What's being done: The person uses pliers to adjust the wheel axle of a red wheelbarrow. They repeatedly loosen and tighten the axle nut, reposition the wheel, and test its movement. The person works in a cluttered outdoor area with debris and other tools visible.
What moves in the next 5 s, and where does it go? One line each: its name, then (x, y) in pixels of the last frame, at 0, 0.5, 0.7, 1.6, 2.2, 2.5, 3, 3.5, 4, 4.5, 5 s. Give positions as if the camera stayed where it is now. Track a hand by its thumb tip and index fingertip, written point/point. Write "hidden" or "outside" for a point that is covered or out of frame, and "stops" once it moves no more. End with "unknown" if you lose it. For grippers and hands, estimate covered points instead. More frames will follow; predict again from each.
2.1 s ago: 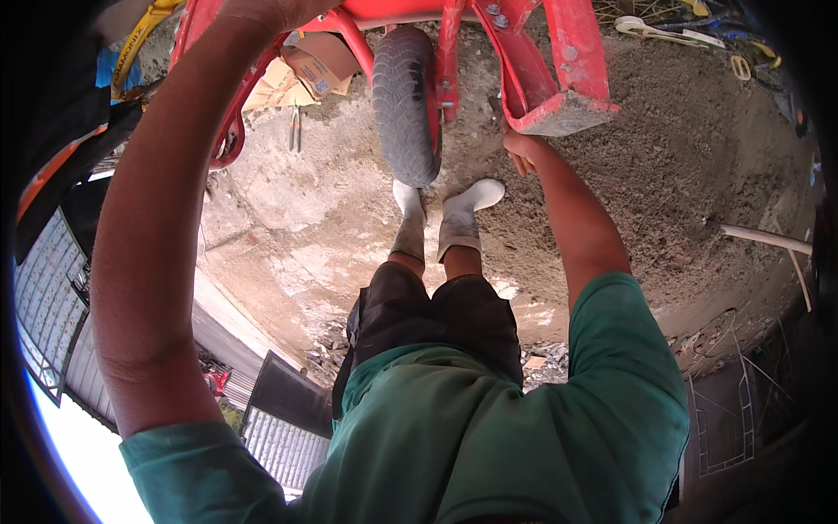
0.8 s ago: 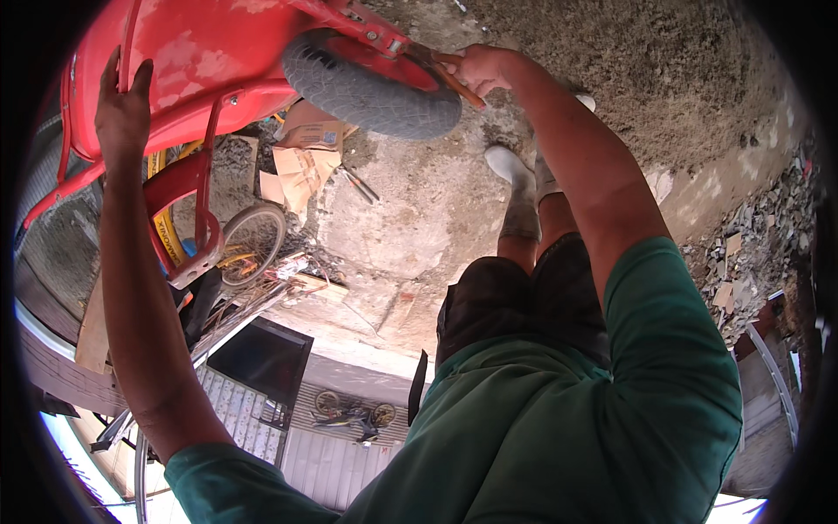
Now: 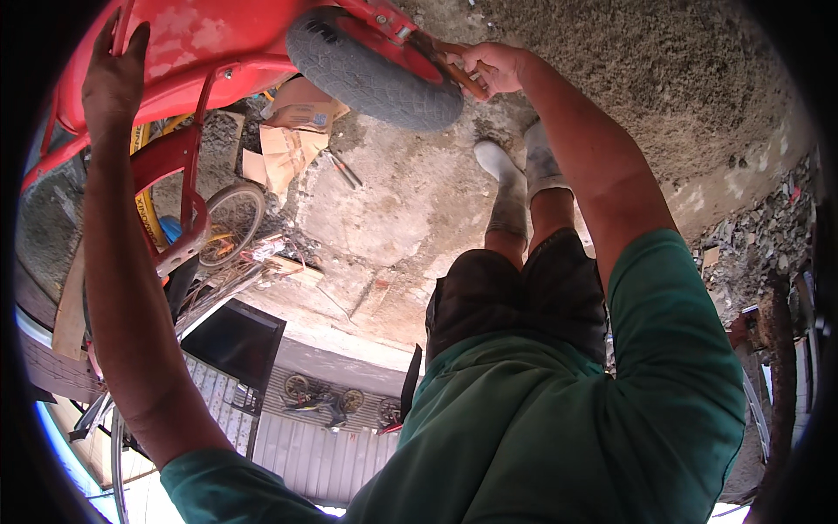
orange-handled pliers: (449, 63) (443, 66) (451, 76) (480, 83) (529, 132) (537, 116) (476, 150) (389, 147) stops
long grey pliers with orange bands: (343, 168) (343, 168) (343, 168) (343, 168) (343, 168) (343, 168) (343, 168) (343, 168) (340, 170) (402, 182) (491, 156)
right hand: (460, 70)/(444, 63) (446, 75)/(443, 75) (441, 83)/(440, 80) (491, 113)/(480, 99) (542, 144)/(527, 127) (550, 124)/(545, 113) (492, 152)/(496, 138) (437, 133)/(434, 120) (488, 166)/(486, 160) (448, 173)/(453, 157) (514, 174)/(517, 178)

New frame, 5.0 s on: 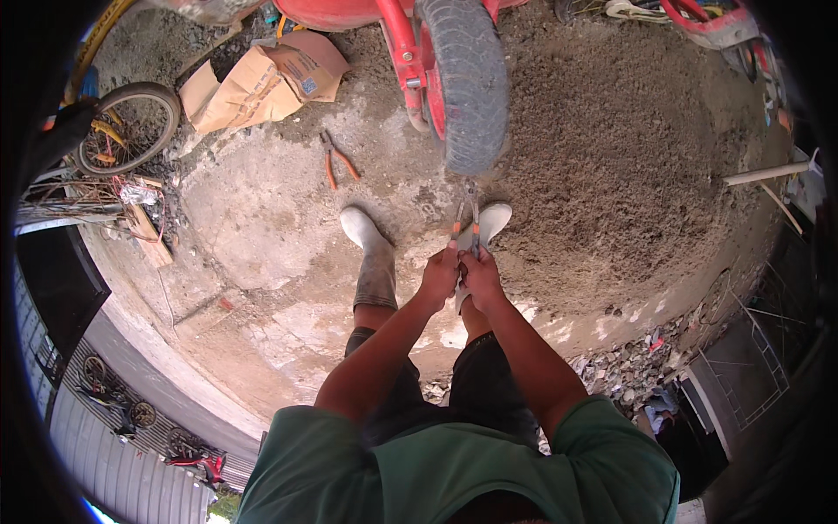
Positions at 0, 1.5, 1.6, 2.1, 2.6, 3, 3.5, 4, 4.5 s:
long grey pliers with orange bands: (466, 223) (512, 119) (510, 119) (507, 116) (512, 116) (515, 117) (518, 120) (514, 117) (512, 116)
left hand: (454, 243)/(458, 266) (476, 165)/(480, 172) (476, 165)/(479, 172) (475, 164)/(482, 169) (479, 165)/(485, 169) (500, 150)/(477, 156) (534, 147)/(495, 144) stops
right hand: (460, 251)/(461, 255) (501, 128)/(507, 141) (503, 128)/(510, 141) (501, 127)/(509, 142) (501, 129)/(502, 135) (499, 131)/(491, 127) (494, 122)/(479, 125) (493, 125)/(480, 127) (493, 126)/(485, 122)

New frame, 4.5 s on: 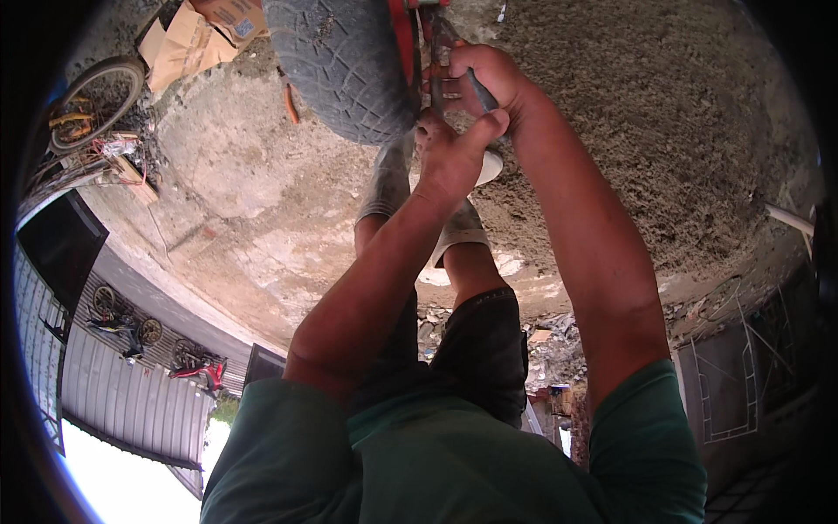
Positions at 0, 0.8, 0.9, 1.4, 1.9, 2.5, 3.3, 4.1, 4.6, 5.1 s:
long grey pliers with orange bands: (449, 63) (456, 82) (461, 81) (461, 88) (466, 89) (452, 69) (457, 63) (480, 71) (461, 66) (454, 64)
left hand: (500, 107)/(465, 95) (483, 109)/(474, 108) (478, 100)/(484, 103) (435, 173)/(361, 142) (409, 103)/(314, 93) (399, 136)/(358, 130) (433, 120)/(453, 129) (475, 124)/(488, 140) (441, 123)/(454, 142) (436, 121)/(449, 138)
right hand: (447, 68)/(440, 61) (432, 61)/(434, 68) (429, 61)/(428, 56) (425, 63)/(435, 71) (440, 67)/(439, 70) (457, 67)/(433, 48) (467, 68)/(451, 52) (473, 76)/(467, 68) (461, 68)/(452, 54) (456, 66)/(446, 50)

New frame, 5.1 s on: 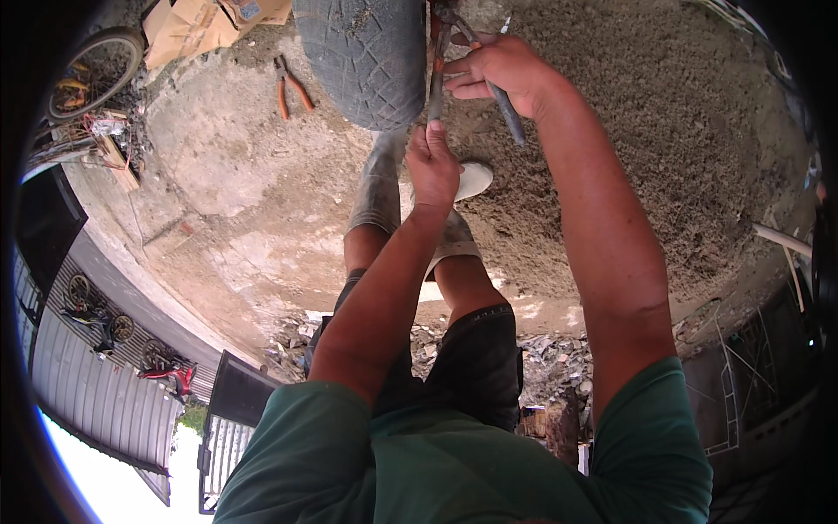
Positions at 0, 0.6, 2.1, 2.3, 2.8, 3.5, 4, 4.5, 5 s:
long grey pliers with orange bands: (461, 63) (461, 62) (457, 61) (483, 68) (457, 61) (469, 110) (421, 147) (428, 133) (436, 120)
left hand: (436, 120)/(447, 141) (433, 119)/(448, 144) (440, 117)/(451, 147) (493, 109)/(515, 137) (436, 118)/(448, 144) (477, 134)/(468, 136) (435, 165)/(417, 160) (456, 160)/(440, 133) (364, 293)/(360, 258)
right hand: (465, 63)/(454, 49) (474, 53)/(435, 39) (475, 57)/(440, 36) (440, 31)/(447, 45) (479, 56)/(450, 23) (474, 93)/(470, 69) (437, 6)/(413, 8) (427, 4)/(419, 6) (426, 3)/(416, 7)

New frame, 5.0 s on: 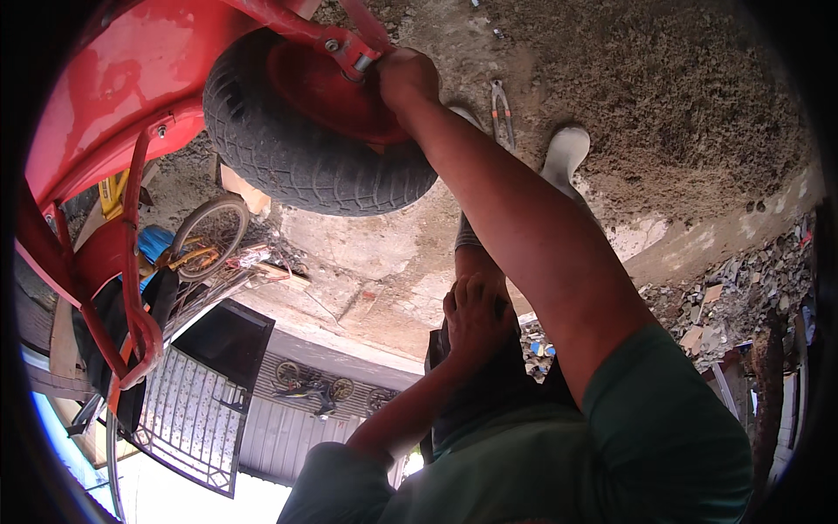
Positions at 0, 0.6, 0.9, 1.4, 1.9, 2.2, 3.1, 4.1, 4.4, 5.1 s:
left hand: (505, 307)/(490, 279) (497, 294)/(479, 259) (493, 296)/(473, 259) (494, 304)/(476, 270) (497, 307)/(479, 276) (496, 302)/(481, 271) (500, 294)/(482, 256) (496, 287)/(478, 258) (482, 289)/(474, 270) (323, 243)/(261, 195)
right hand: (385, 57)/(385, 62) (378, 57)/(374, 73) (369, 65)/(361, 82) (371, 62)/(359, 79) (372, 66)/(364, 77) (363, 77)/(356, 87) (379, 60)/(366, 76) (391, 106)/(413, 86) (366, 57)/(380, 26) (496, 139)/(500, 141)

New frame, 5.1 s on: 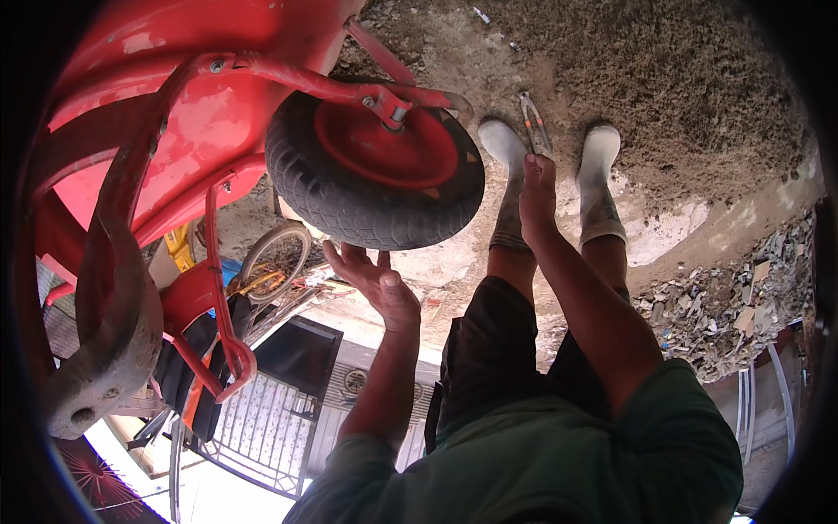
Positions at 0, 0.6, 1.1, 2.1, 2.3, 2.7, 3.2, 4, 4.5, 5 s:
left hand: (389, 277)/(329, 239) (365, 196)/(301, 200) (362, 199)/(302, 202) (356, 214)/(312, 191) (342, 219)/(322, 189) (310, 206)/(279, 196) (291, 199)/(264, 189) (290, 195)/(268, 190) (339, 217)/(348, 191) (352, 204)/(357, 183)
right hand: (523, 157)/(528, 155) (457, 151)/(462, 140) (454, 148)/(461, 137) (522, 132)/(534, 117) (491, 100)/(487, 89) (402, 128)/(405, 123) (387, 130)/(391, 123) (395, 127)/(397, 123) (397, 123)/(399, 111) (465, 102)/(467, 86)

